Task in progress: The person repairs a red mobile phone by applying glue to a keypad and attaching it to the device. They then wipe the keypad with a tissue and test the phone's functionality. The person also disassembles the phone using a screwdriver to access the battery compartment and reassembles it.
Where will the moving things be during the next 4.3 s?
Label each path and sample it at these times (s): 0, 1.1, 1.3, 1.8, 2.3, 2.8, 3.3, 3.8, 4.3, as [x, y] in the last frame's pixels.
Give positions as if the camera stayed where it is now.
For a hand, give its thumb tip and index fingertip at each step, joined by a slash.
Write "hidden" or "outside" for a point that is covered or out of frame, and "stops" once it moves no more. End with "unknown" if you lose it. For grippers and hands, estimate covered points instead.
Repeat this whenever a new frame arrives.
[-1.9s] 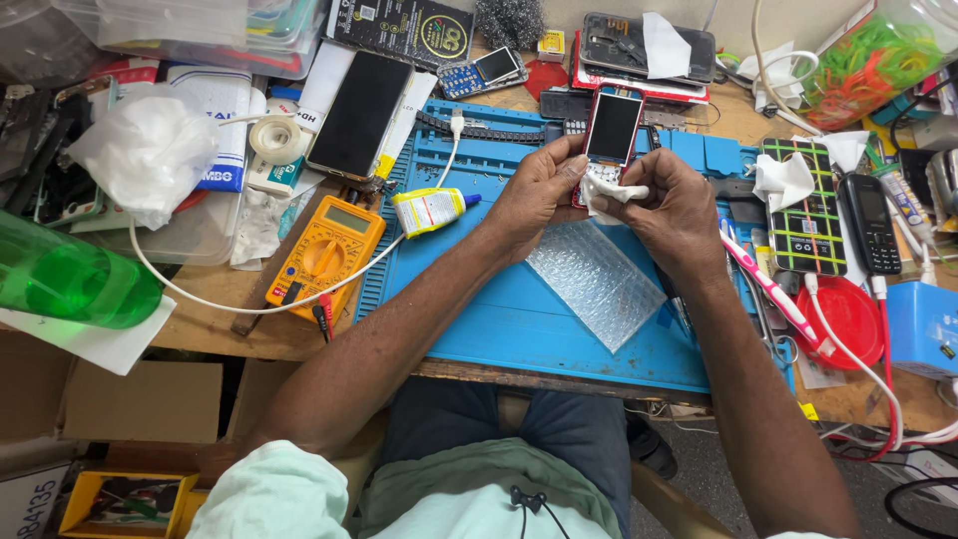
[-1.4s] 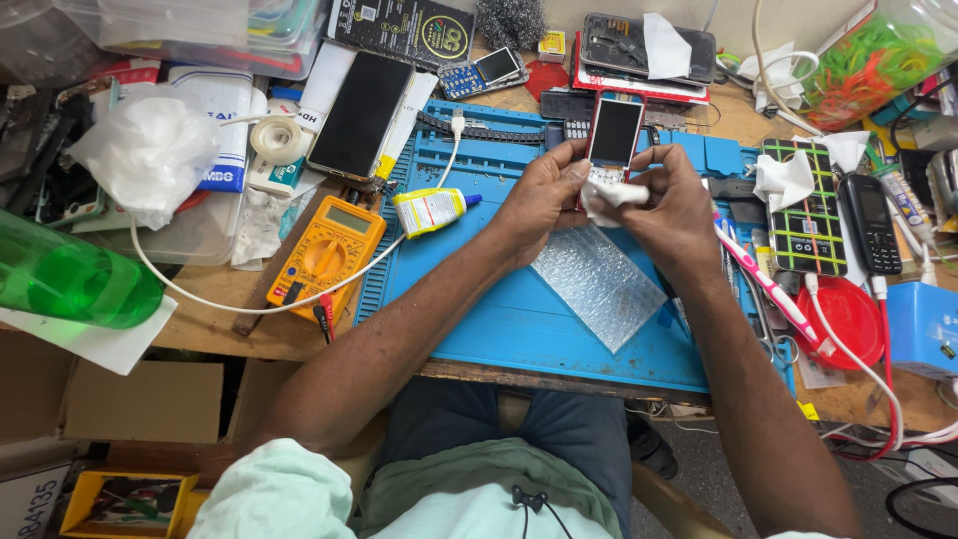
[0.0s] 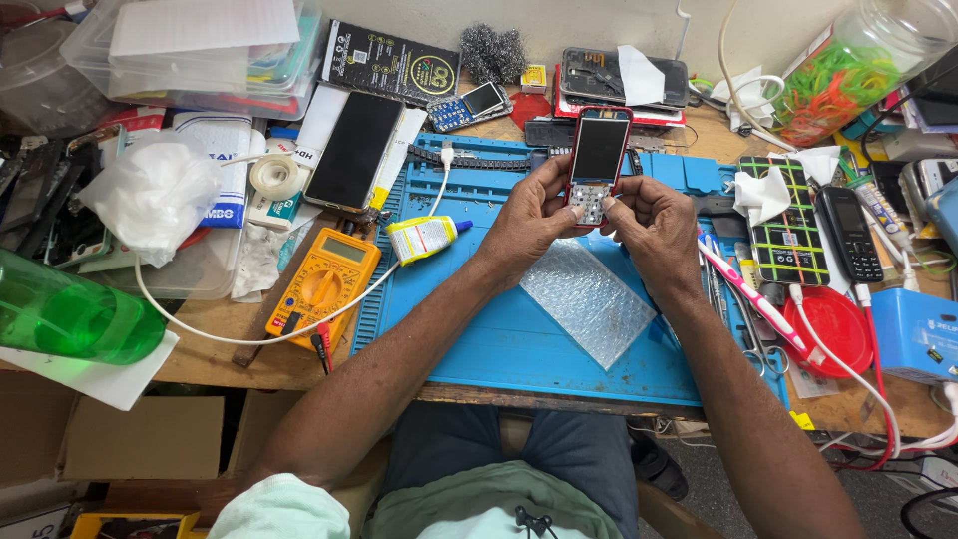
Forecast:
right hand: [608, 201]/[604, 194] [607, 208]/[602, 197] [610, 206]/[604, 198] [604, 207]/[602, 199] [600, 218]/[603, 188] [596, 224]/[601, 189] [597, 220]/[602, 185] [601, 222]/[605, 177] [602, 226]/[603, 178]

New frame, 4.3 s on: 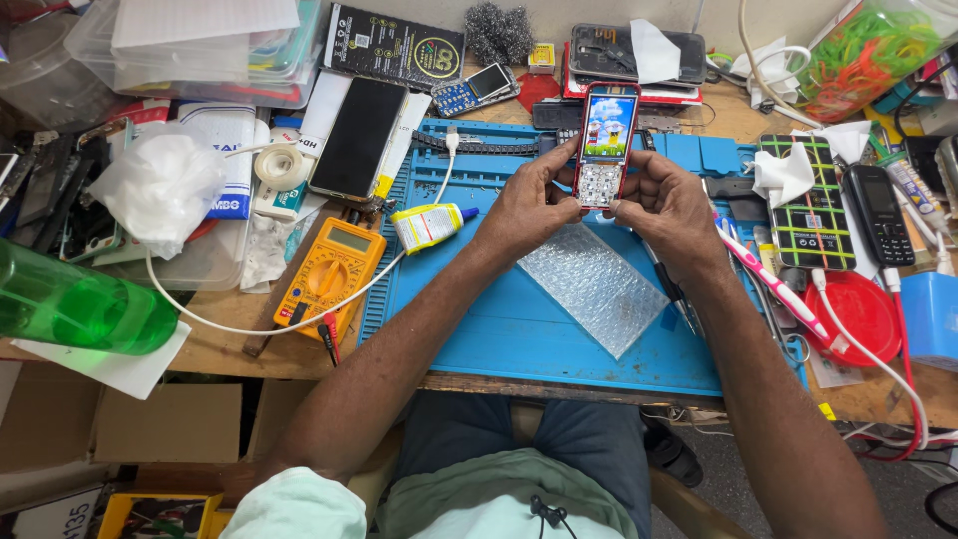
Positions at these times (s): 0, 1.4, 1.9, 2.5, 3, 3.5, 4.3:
red mobile phone: [605, 145] [614, 153] [490, 119] [419, 94] [445, 121] [576, 247] [560, 302]
black phone front cover with keypad: hidden [583, 144] [583, 144] [603, 145] [587, 131] [719, 192] [595, 181]
crumpled white tissue: hidden hidden [658, 209] [658, 209] [658, 209] [658, 209] [696, 166]
left hand: [585, 206]/[581, 132] [583, 167]/[601, 147] [453, 110]/[482, 100] [401, 80]/[418, 53] [451, 96]/[460, 78] [578, 212]/[564, 199] [560, 144]/[603, 125]
right hand: [609, 210]/[611, 159] [623, 189]/[616, 170] [804, 127]/[803, 82] [658, 163]/[645, 148] [636, 163]/[622, 134] [739, 229]/[763, 165] [702, 174]/[700, 173]

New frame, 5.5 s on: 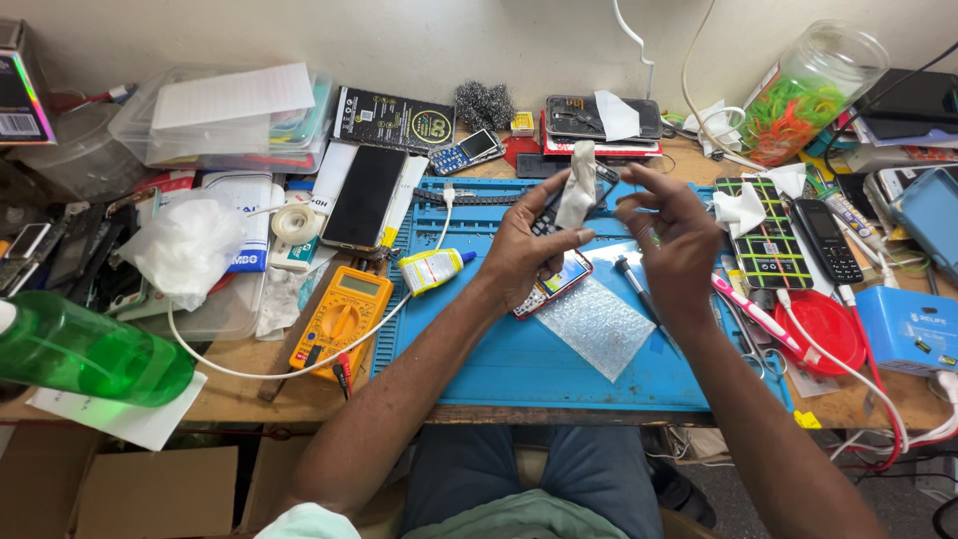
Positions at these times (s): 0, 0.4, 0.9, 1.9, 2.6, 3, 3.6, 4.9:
red mobile phone: [554, 283] [554, 283] [554, 283] [554, 283] [556, 266] [540, 265] [536, 297] [575, 312]
black phone front cover with keypad: [570, 204] [572, 193] [581, 210] [629, 357] [729, 362] [707, 344] [547, 296] [573, 313]
crumpled white tissue: [578, 184] [715, 134] [562, 245] [615, 184] stops
left hand: [592, 236]/[580, 167] [565, 206]/[582, 177] [534, 207]/[579, 212] [655, 390]/[628, 313] [551, 305]/[535, 231] [560, 291]/[537, 240] [475, 291]/[514, 246] [569, 268]/[572, 252]
right hand: [613, 209]/[631, 167] [702, 144]/[711, 126] [552, 305]/[560, 198] [627, 417]/[629, 357] [731, 427]/[723, 362] [697, 396]/[707, 345] [545, 348]/[555, 302] [593, 275]/[596, 250]

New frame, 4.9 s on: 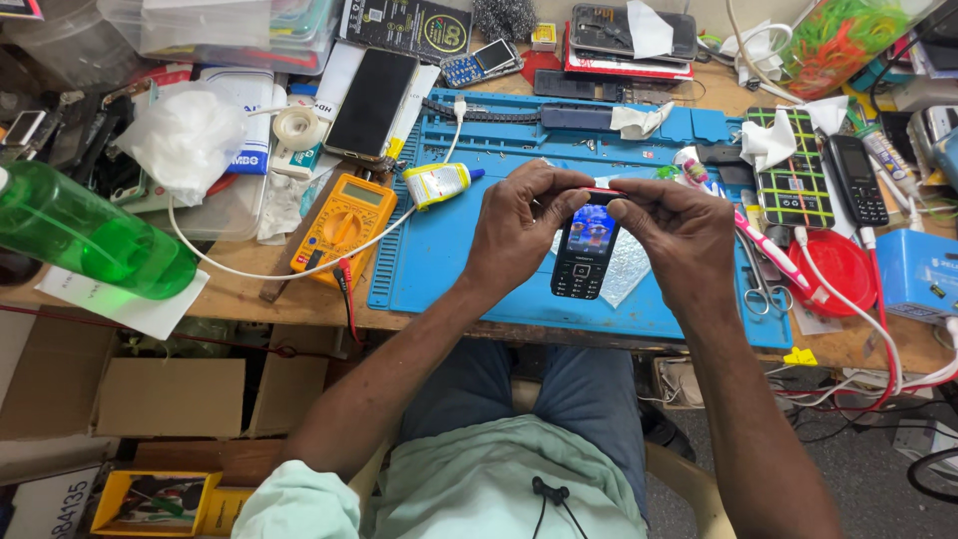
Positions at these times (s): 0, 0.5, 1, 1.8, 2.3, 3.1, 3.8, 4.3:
red mobile phone: [588, 243] [585, 228] [588, 228] [581, 230] [582, 238] [573, 222] [566, 215] [548, 217]
black phone front cover with keypad: [585, 247] [585, 231] [587, 221] hidden hidden hidden hidden hidden
black phone battery: hidden hidden hidden hidden [573, 239] [568, 237] [565, 231] [652, 204]
left hand: [586, 199]/[591, 184] [572, 212]/[576, 192] [561, 207]/[555, 184] [561, 240]/[569, 209] [550, 227]/[556, 204] [553, 218]/[579, 196] [547, 217]/[567, 185] [519, 216]/[549, 194]
right hand: [610, 209]/[616, 185] [613, 204]/[615, 169] [605, 256]/[607, 228] [597, 252]/[602, 218] [623, 241]/[625, 215] [585, 207]/[595, 203] [603, 222]/[599, 187] [670, 197]/[678, 177]

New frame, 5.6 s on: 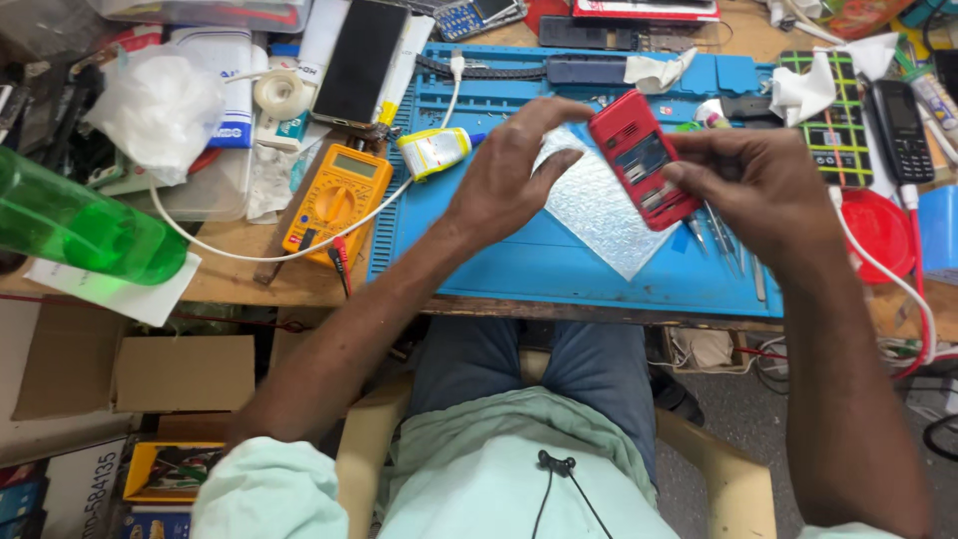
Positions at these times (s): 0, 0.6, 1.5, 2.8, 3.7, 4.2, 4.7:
red mobile phone: [644, 159] [589, 222] [535, 196] [579, 210] [573, 214] [565, 215] [561, 215]
black and silver screwdriver: [696, 231] [696, 231] [696, 231] [651, 147] [566, 174] [517, 179] [502, 185]
left hand: [575, 158]/[575, 111] [550, 230]/[564, 147] [539, 234]/[540, 152] [533, 231]/[535, 166] [532, 233]/[534, 175] stops
right hand: [669, 173]/[662, 137] [647, 184]/[645, 172] [537, 220]/[538, 208] [638, 164]/[668, 156] [594, 176]/[619, 130] [551, 183]/[558, 137] [539, 194]/[528, 150]

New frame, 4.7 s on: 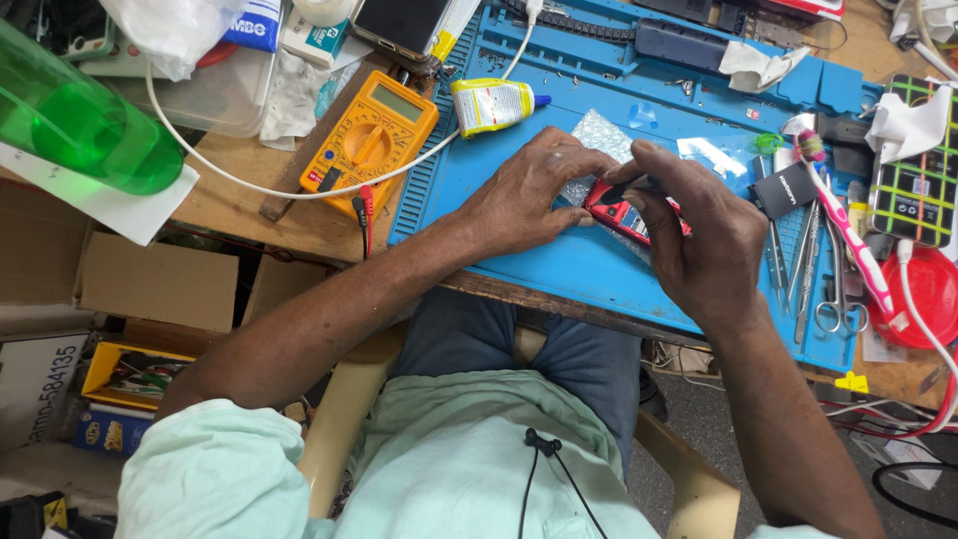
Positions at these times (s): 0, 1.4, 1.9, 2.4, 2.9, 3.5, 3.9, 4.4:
black and silver screwdriver: [629, 187] [618, 188] [622, 178] [645, 170] [643, 175] [696, 145] [673, 144] [667, 121]
left hand: [589, 228]/[609, 166] [588, 229]/[612, 177] [591, 227]/[619, 177] [591, 223]/[622, 175] [593, 229]/[622, 171] [592, 232]/[622, 131] stops
right hand: [630, 192]/[643, 143] [599, 198]/[605, 133] [609, 200]/[631, 132] [614, 205]/[640, 142] [604, 199]/[633, 129] [660, 171]/[727, 92] [636, 168]/[680, 88] [631, 145]/[657, 64]

